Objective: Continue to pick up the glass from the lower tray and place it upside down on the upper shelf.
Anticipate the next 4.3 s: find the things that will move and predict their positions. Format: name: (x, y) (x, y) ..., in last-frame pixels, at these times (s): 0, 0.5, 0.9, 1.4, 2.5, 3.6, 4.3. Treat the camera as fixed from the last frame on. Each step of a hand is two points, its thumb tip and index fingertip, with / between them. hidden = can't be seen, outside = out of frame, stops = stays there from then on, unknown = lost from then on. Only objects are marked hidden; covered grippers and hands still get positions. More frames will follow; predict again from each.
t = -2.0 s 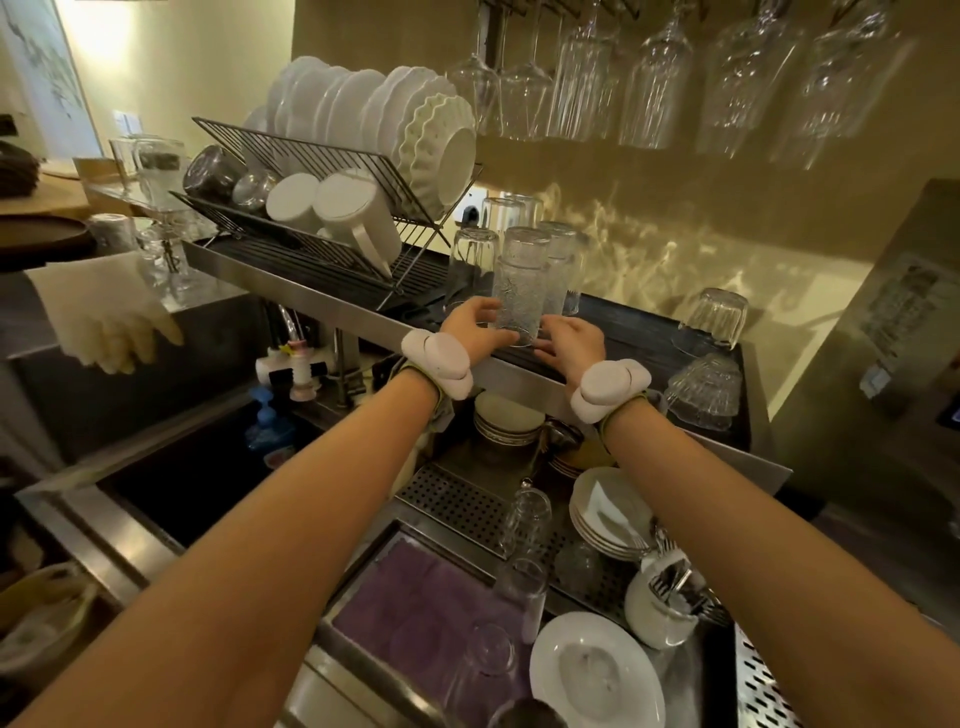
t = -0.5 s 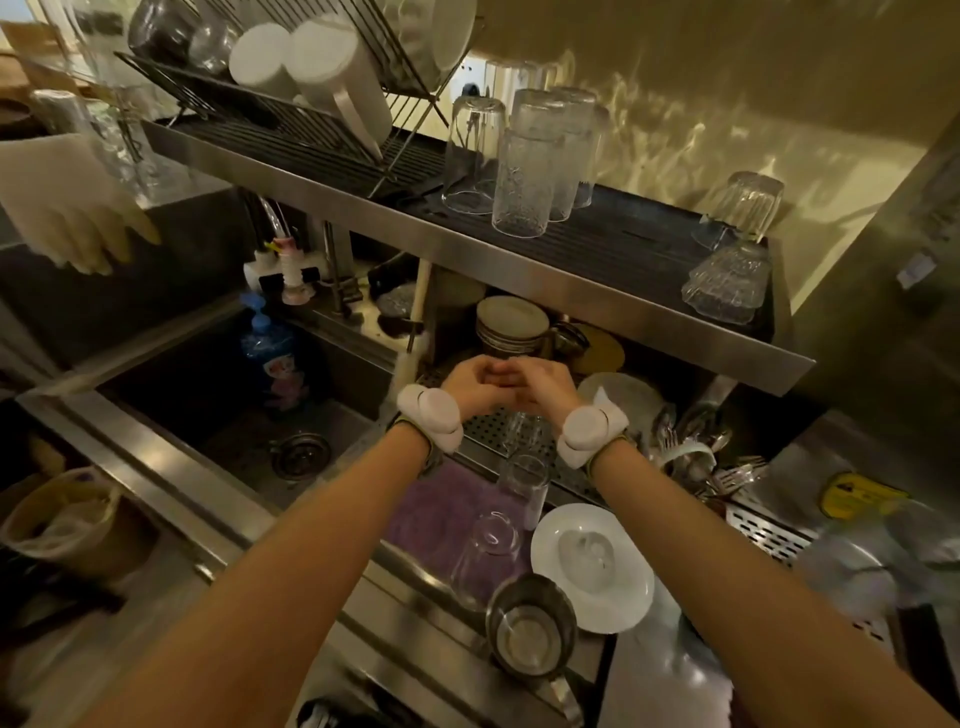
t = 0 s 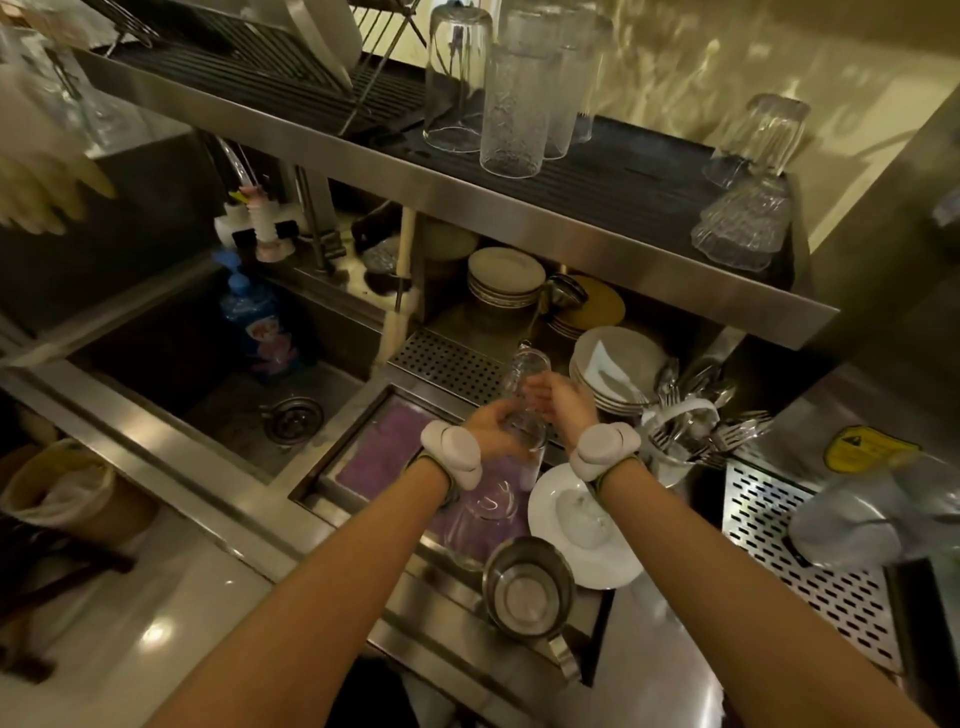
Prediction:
tall clear glass: (522, 444) (519, 441) (510, 398) (477, 351) (554, 53) (656, 111) (654, 104)
left hand: (528, 455)/(527, 408) (532, 450)/(530, 410) (537, 393)/(523, 351) (517, 324)/(484, 288) outside (610, 148)/(619, 154) (619, 150)/(632, 157)
right hand: (539, 380)/(522, 383) (553, 403)/(531, 421) (538, 386)/(532, 387) (469, 381)/(461, 331) (527, 94)/(536, 56) (620, 114)/(656, 111) (638, 121)/(651, 130)

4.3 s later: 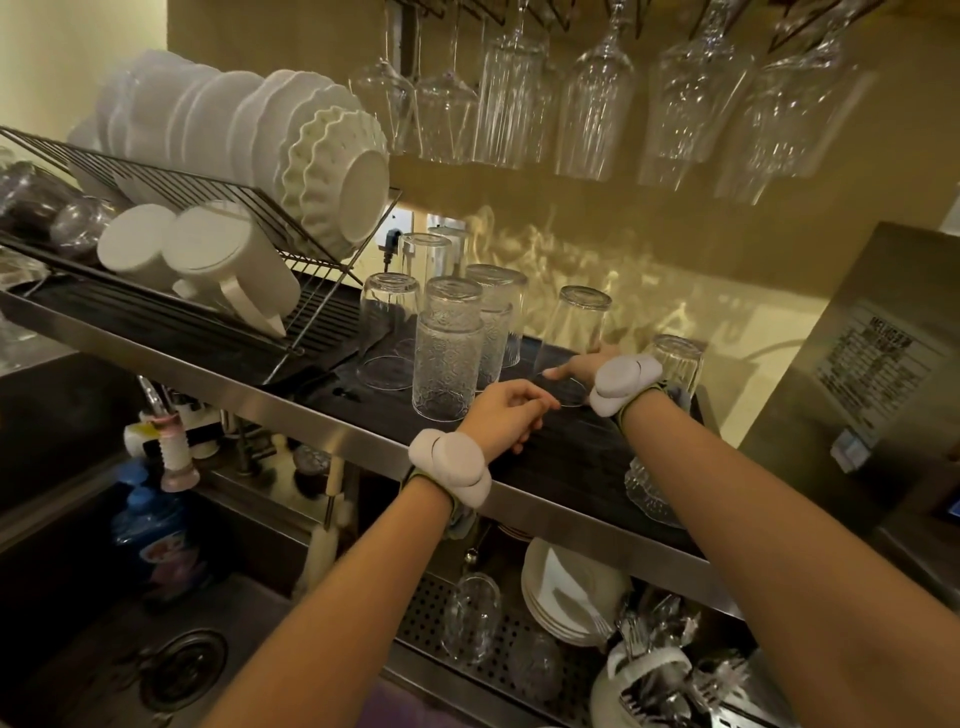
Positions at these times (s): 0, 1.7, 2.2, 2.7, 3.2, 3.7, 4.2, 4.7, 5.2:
tall clear glass: (571, 345) (570, 322) stops
tall clear glass: outside outside outside outside outside outside outside outside (422, 682)
left hand: (544, 399)/(558, 404) (539, 394)/(548, 396) (487, 423)/(505, 430) (455, 513)/(471, 517) (444, 723)/(451, 687) outside outside outside (458, 667)/(465, 590)
right hand: (559, 361)/(572, 362) (540, 385)/(528, 396) (475, 398)/(458, 421) (440, 491)/(420, 501) (428, 673)/(405, 685) outside outside (435, 707)/outside (465, 562)/(409, 603)

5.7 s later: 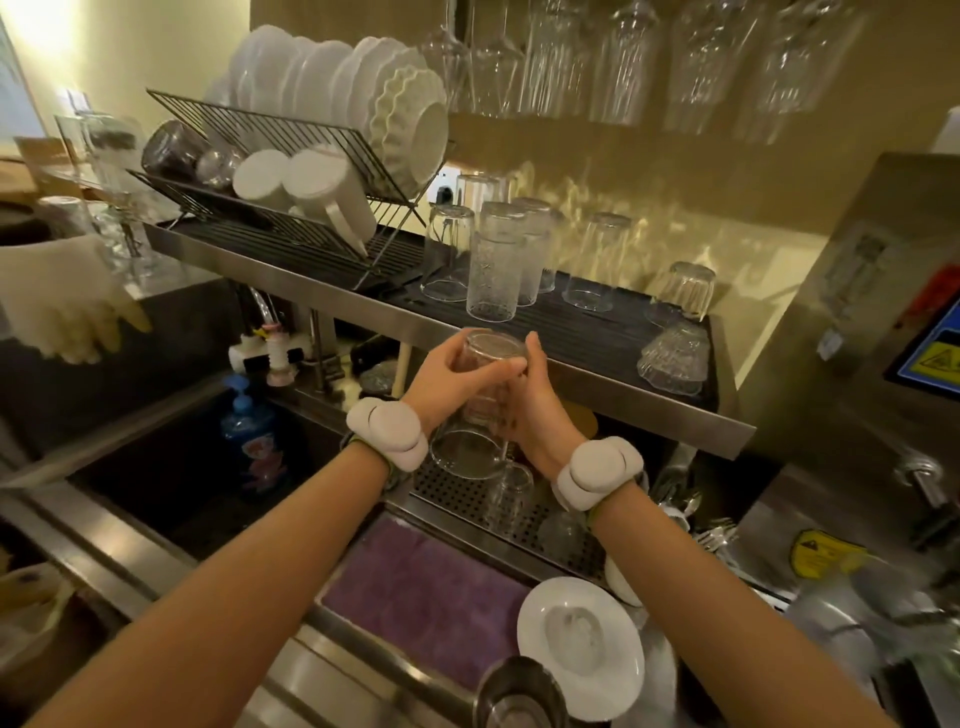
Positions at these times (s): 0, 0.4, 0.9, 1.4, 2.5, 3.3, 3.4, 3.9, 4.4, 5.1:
tall clear glass: (478, 402) (500, 336) (549, 290) (581, 281) (588, 284) (587, 278) stops
left hand: (519, 369)/(512, 346) (540, 280)/(523, 264) (601, 233)/(540, 207) (572, 258)/(564, 259) (552, 326)/(556, 280) (561, 310)/(563, 292) (557, 312)/(564, 294) (545, 332)/(544, 323) (529, 403)/(526, 404) (505, 483)/(496, 463)
right hand: (529, 335)/(469, 362) (546, 269)/(487, 299) (537, 305)/(533, 260) (562, 274)/(584, 262) (558, 286)/(595, 273) (555, 312)/(590, 313) (557, 309)/(596, 313) (538, 327)/(518, 322) (522, 395)/(506, 396) (498, 479)/(517, 473)

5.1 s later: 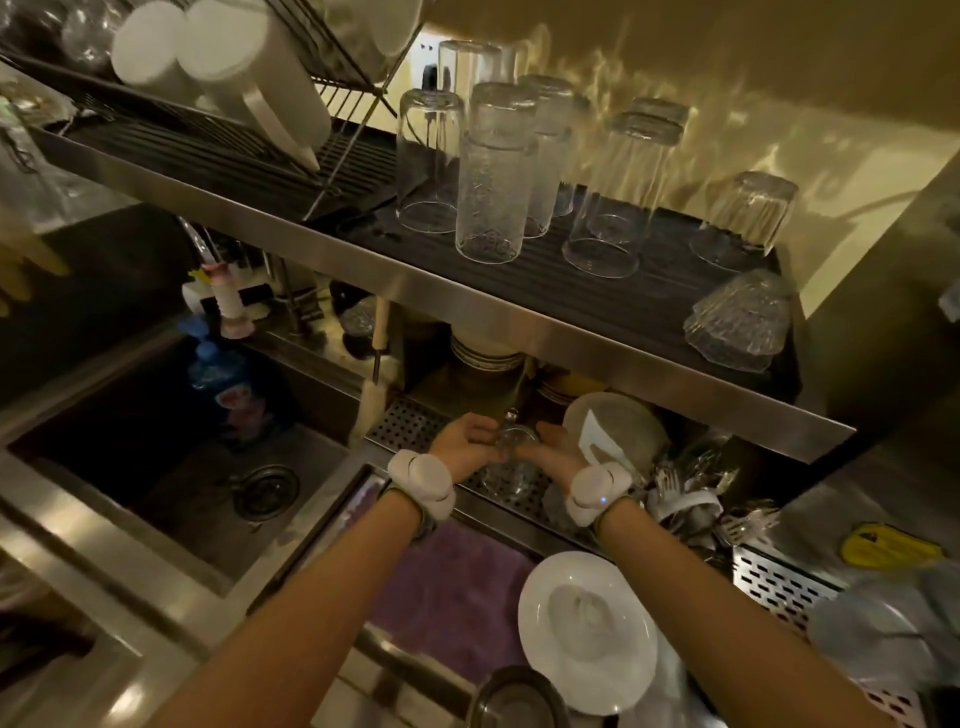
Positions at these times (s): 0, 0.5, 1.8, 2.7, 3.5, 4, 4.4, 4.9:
short faceted glass tumbler: (511, 462) (512, 462) (429, 410) (587, 194) (762, 185) (757, 232) (742, 248) (734, 251)
left hand: (506, 457)/(496, 430) (491, 469)/(491, 450) (421, 312)/(439, 320) (517, 157)/(550, 154) (630, 253)/(660, 261) (630, 271)/(658, 273) stops
right hand: (499, 448)/(521, 436) (491, 469)/(521, 439) (389, 406)/(403, 368) (555, 130)/(585, 139) (754, 120)/(772, 142) (735, 201)/(758, 197) (720, 215)/(763, 217) (725, 210)/(763, 232)

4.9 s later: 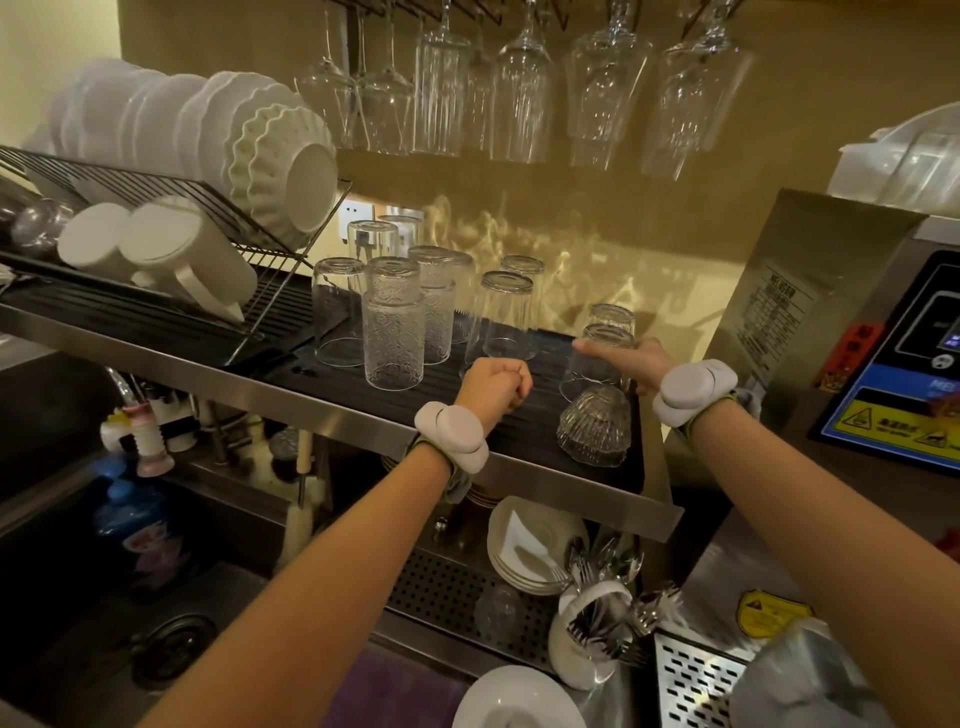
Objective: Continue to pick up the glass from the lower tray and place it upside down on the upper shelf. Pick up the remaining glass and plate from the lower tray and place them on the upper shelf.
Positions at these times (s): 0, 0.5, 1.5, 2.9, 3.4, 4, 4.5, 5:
small ribbed glass cup: outside outside outside outside (509, 704) (512, 671) (510, 672) (492, 651)
small ribbed glass cup: (499, 612) (499, 612) (499, 612) (499, 612) (498, 608) (504, 610) (497, 608) (456, 576)
left hand: (505, 396)/(524, 397) (484, 398)/(505, 405) (445, 499)/(464, 520) (495, 684)/(497, 650) (510, 629)/(496, 586) (514, 637)/(507, 587) (519, 618)/(499, 591) (470, 568)/(456, 570)
right hand: (574, 338)/(615, 349) (582, 295)/(565, 303) (433, 462)/(415, 464) outside/(512, 706) (510, 685)/(507, 675) (513, 646)/(503, 643) (512, 645)/(504, 643) (495, 623)/(487, 625)

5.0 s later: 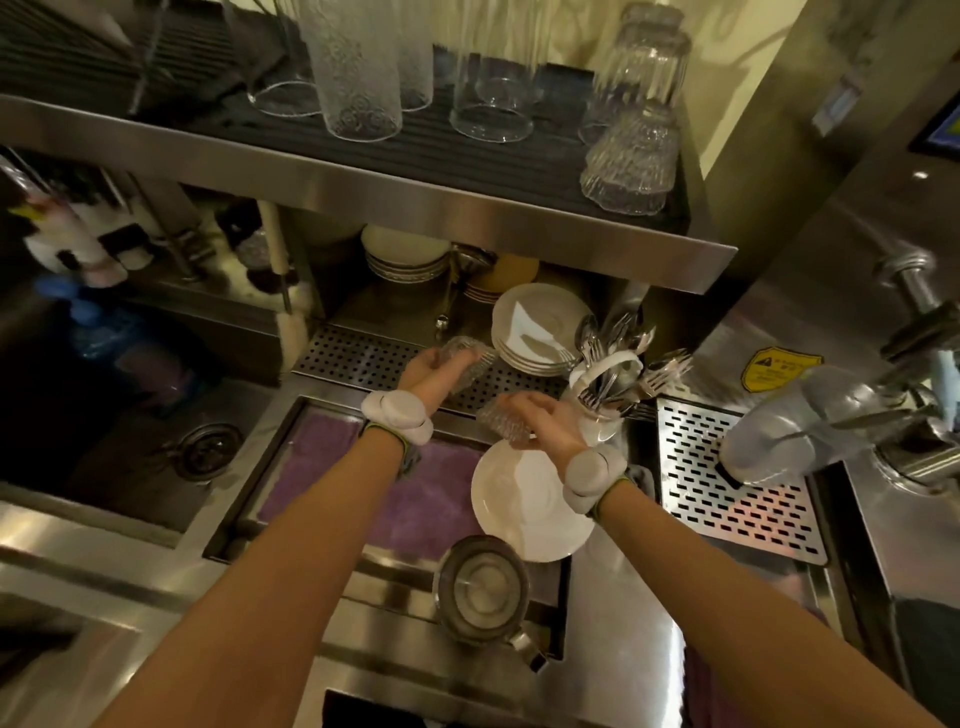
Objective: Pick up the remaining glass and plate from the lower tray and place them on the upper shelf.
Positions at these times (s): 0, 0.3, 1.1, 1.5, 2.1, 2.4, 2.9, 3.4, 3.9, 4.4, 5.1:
small ribbed glass cup: (507, 419) (492, 406) (425, 265) (445, 103) (480, 127) (486, 136) (496, 147) stops
small ribbed glass cup: (463, 362) (453, 346) (417, 123) outside (459, 47) (480, 60) (492, 99) stops
left hand: (478, 350)/(463, 356) (461, 335)/(459, 331) (399, 100)/(425, 106) outside (470, 25)/(434, 43) (498, 42)/(468, 41) (521, 113)/(486, 61) (523, 125)/(480, 72) (494, 69)/(457, 56) (508, 147)/(500, 188) (507, 418)/(514, 411)
right hand: (508, 396)/(499, 399) (492, 375)/(487, 376) (441, 223)/(420, 230) (447, 53)/(438, 69) (460, 100)/(478, 84) (449, 120)/(487, 92) (525, 130)/(536, 74) (532, 126)/(540, 75) (549, 101)/(546, 66) (587, 138)/(543, 154) (574, 439)/(567, 446)

